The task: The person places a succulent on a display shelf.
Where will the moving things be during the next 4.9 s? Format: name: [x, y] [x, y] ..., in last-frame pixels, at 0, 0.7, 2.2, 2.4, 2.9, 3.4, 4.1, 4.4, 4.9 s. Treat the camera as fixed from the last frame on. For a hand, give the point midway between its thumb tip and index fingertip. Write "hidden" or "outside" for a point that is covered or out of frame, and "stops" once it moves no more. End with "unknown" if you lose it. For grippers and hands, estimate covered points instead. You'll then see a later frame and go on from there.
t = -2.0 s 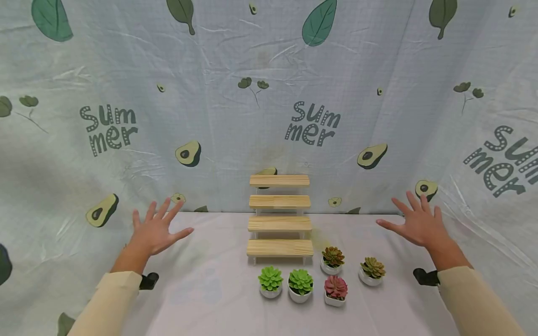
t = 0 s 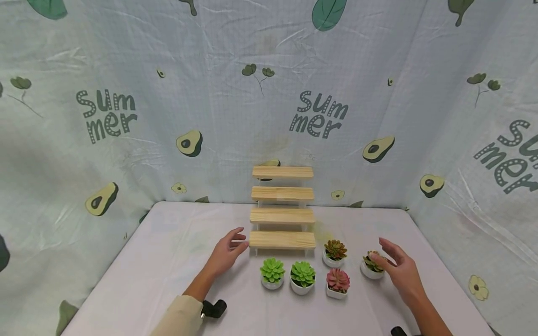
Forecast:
olive-green succulent in round white pot: [373, 265] [373, 265] [374, 264] [375, 263] [375, 255] [369, 239] [346, 219] [336, 209] [323, 198]
right hand: [372, 244] [370, 256] [368, 266] [369, 264] [369, 256] [364, 240] [343, 220] [333, 211] [319, 201]

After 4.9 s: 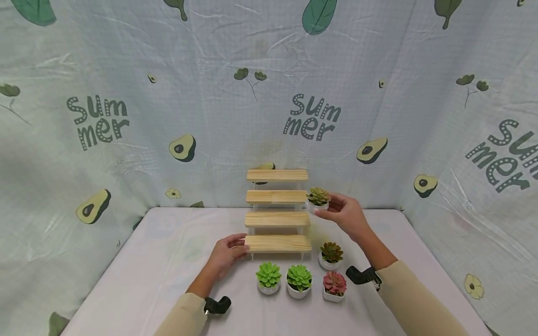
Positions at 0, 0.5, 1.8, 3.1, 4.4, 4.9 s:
olive-green succulent in round white pot: [318, 201] [311, 194] [286, 180] [284, 169] [278, 166] [279, 165]
right hand: [314, 203] [307, 197] [283, 182] [280, 170] [274, 169] [274, 168]

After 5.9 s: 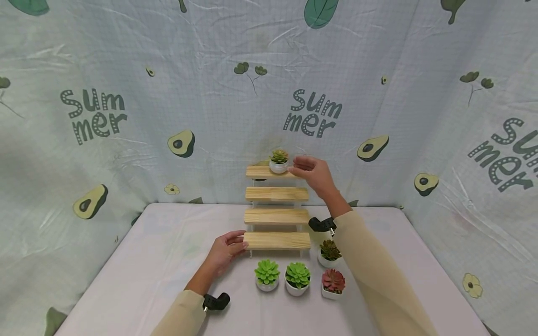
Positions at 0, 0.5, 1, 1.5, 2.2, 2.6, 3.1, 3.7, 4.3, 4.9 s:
right hand: [289, 164] [298, 175] [311, 195] [323, 221] [329, 255] [330, 265] [331, 278] [330, 282] stops

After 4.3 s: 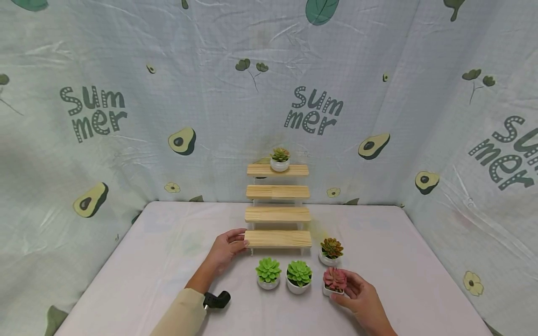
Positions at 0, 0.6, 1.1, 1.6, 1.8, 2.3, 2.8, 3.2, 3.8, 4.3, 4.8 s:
red succulent in square white pot: [335, 282] [334, 283] [335, 283] [336, 276] [336, 272] [333, 262] [327, 252] [323, 242] [315, 227] [308, 215] [300, 207]
right hand: [330, 281] [329, 282] [329, 280] [330, 273] [330, 270] [328, 264] [323, 253] [318, 243] [312, 226] [305, 216] [298, 207]

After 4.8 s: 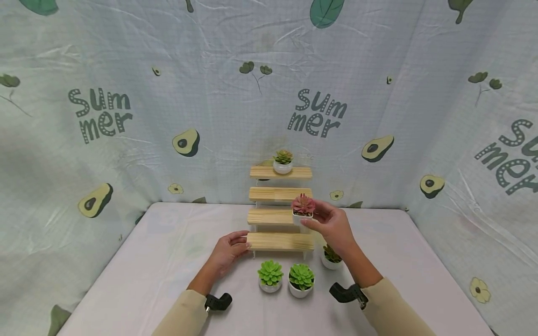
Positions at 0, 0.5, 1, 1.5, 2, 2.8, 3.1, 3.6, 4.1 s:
red succulent in square white pot: [303, 209] [297, 201] [291, 192] [289, 187] [288, 184] stops
right hand: [300, 210] [294, 201] [289, 194] [287, 188] [285, 185] stops

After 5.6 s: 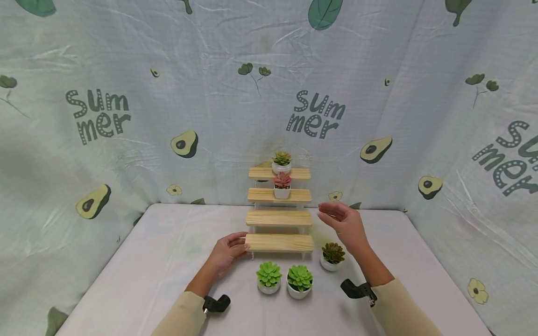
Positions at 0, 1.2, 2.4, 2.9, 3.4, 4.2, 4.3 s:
right hand: [315, 209] [328, 249] [326, 257] stops

